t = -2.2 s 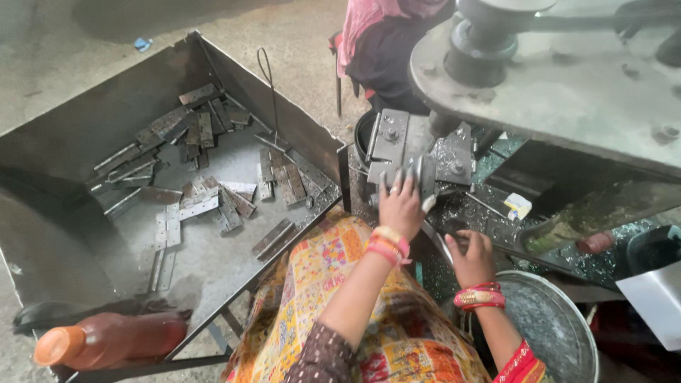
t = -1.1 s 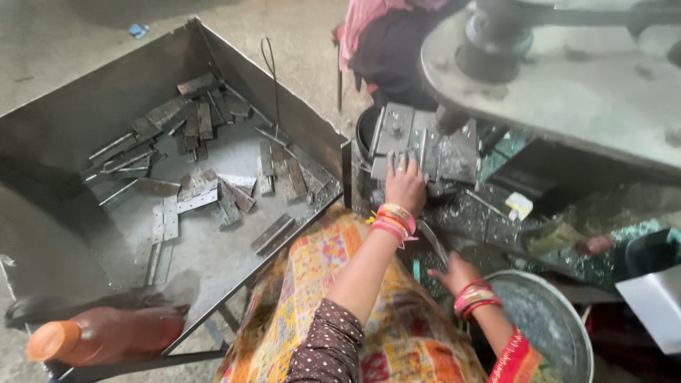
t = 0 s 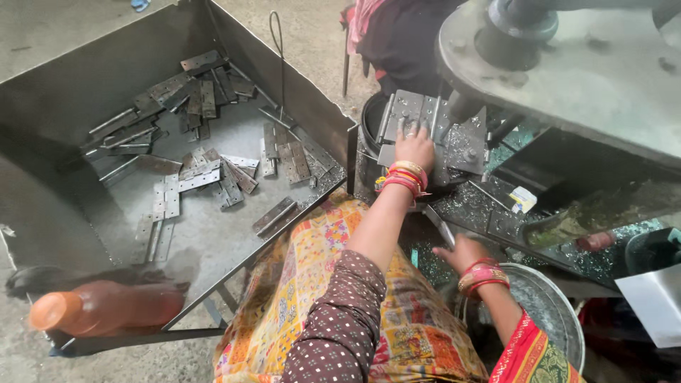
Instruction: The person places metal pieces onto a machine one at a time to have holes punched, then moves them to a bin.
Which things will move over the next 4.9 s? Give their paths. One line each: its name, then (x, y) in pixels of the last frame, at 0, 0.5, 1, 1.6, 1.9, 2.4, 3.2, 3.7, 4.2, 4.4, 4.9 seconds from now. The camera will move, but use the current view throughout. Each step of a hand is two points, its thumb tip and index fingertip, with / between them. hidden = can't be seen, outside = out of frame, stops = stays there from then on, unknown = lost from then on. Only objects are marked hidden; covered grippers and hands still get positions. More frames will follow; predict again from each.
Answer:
steel hinge: (433, 120) (430, 122) (441, 116) (441, 116) (441, 116) (441, 116) (441, 116) (441, 116) (443, 107) stops
dark steel hinge: (275, 217) (275, 217) (275, 217) (275, 217) (267, 219) (255, 222) (421, 148) (438, 158) (436, 154) (435, 157) (434, 148)
bent metal machine lever: (443, 229) (441, 233) (453, 239) (465, 236) (464, 238) (464, 239) (448, 236) (446, 237) (444, 235) (446, 231) (447, 230)
left hand: (427, 145)/(428, 138) (426, 144)/(424, 135) (380, 165)/(379, 148) (273, 191)/(263, 185) (278, 183)/(278, 177) (252, 208)/(249, 203) (417, 162)/(404, 139) (437, 184)/(428, 170) (426, 184)/(425, 172) (426, 183)/(426, 169) (436, 169)/(425, 155)
right hand: (434, 251)/(456, 247) (432, 255)/(453, 253) (443, 252)/(464, 255) (454, 251)/(475, 253) (453, 252)/(471, 252) (452, 254)/(473, 258) (440, 252)/(458, 253) (437, 256)/(456, 255) (437, 256)/(457, 251) (437, 252)/(456, 246) (439, 251)/(454, 252)

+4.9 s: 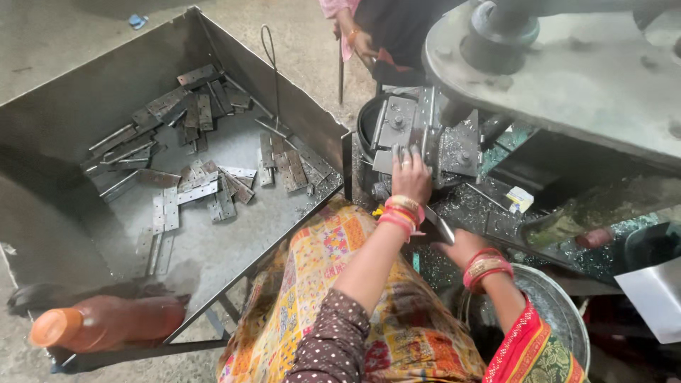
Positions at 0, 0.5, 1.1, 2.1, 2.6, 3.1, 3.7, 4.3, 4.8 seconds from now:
dark steel hinge: (425, 148) (427, 133) (427, 120) (439, 160) (416, 149) (425, 154) (423, 147) (418, 139) (425, 136)
bent metal machine lever: (444, 228) (443, 224) (442, 233) (449, 233) (450, 235) (445, 233) (442, 232) (430, 246) (437, 243)
left hand: (429, 169)/(417, 155) (423, 159)/(420, 150) (427, 150)/(422, 138) (431, 167)/(427, 159) (411, 165)/(396, 140) (426, 178)/(420, 164) (422, 174)/(416, 160) (414, 172)/(411, 161) (419, 174)/(420, 165)
right hand: (436, 249)/(452, 249) (436, 249)/(456, 245) (433, 255)/(453, 253) (463, 223)/(477, 218) (462, 225)/(472, 222) (454, 225)/(463, 225) (436, 249)/(455, 245) (428, 268)/(440, 259) (434, 265)/(451, 258)

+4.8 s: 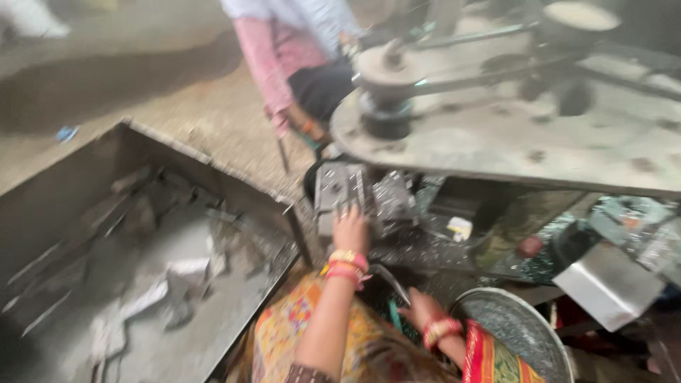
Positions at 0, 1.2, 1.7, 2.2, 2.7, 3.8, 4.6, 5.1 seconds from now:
dark steel hinge: (359, 191) (360, 176) (370, 185) (370, 185) (370, 185) (370, 185) hidden hidden
shiny steel hinge: (144, 298) (144, 298) (144, 298) (153, 299) (185, 292) (371, 229) (379, 218) (379, 211)
bent metal machine lever: (397, 287) (404, 293) (418, 279) (427, 280) (437, 282) (414, 287) (414, 286) (417, 279)
left hand: (362, 226)/(362, 217) (359, 204)/(358, 201) (272, 268)/(262, 249) (161, 304)/(157, 292) (218, 304)/(218, 300) (388, 255)/(373, 242) (385, 238)/(377, 227) (383, 233)/(378, 221)
right hand: (398, 311)/(413, 300) (402, 312)/(416, 307) (411, 295)/(432, 288) unknown

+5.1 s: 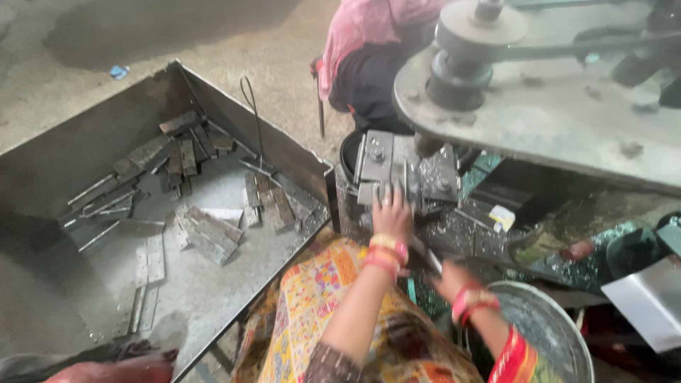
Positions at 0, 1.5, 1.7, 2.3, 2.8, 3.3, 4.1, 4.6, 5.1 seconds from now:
shiny steel hinge: (405, 183) (403, 154) (406, 179) (409, 177) (390, 193) (406, 191) (389, 197) (403, 188) (397, 185)
left hand: (405, 207)/(401, 194) (400, 178)/(398, 174) (404, 218)/(403, 207) (408, 188)/(407, 185) (407, 215)/(384, 194) (415, 270)/(416, 253) (386, 235)/(382, 217) (397, 220)/(394, 207) (398, 213)/(392, 201)
right hand: (427, 279)/(444, 272) (423, 284)/(442, 280) (434, 255)/(447, 250) (447, 248)/(456, 246) (444, 256)/(452, 253) (440, 262)/(447, 260) (433, 261)/(440, 256) (424, 279)/(440, 269) (422, 288)/(439, 281)

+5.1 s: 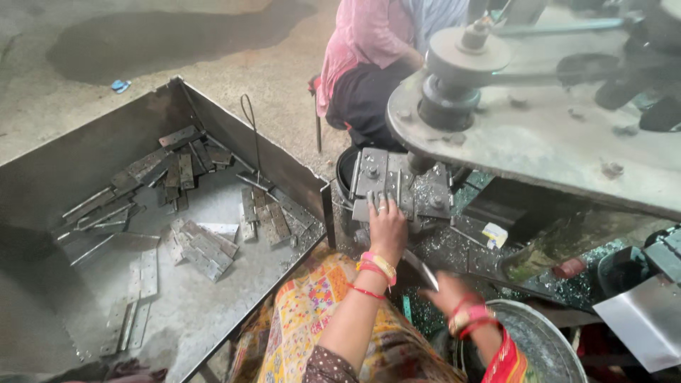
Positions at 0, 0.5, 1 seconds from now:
shiny steel hinge: (399, 191) (404, 180) (404, 169)
left hand: (399, 219)/(394, 208) (402, 209)/(399, 196) (400, 198)/(398, 190)

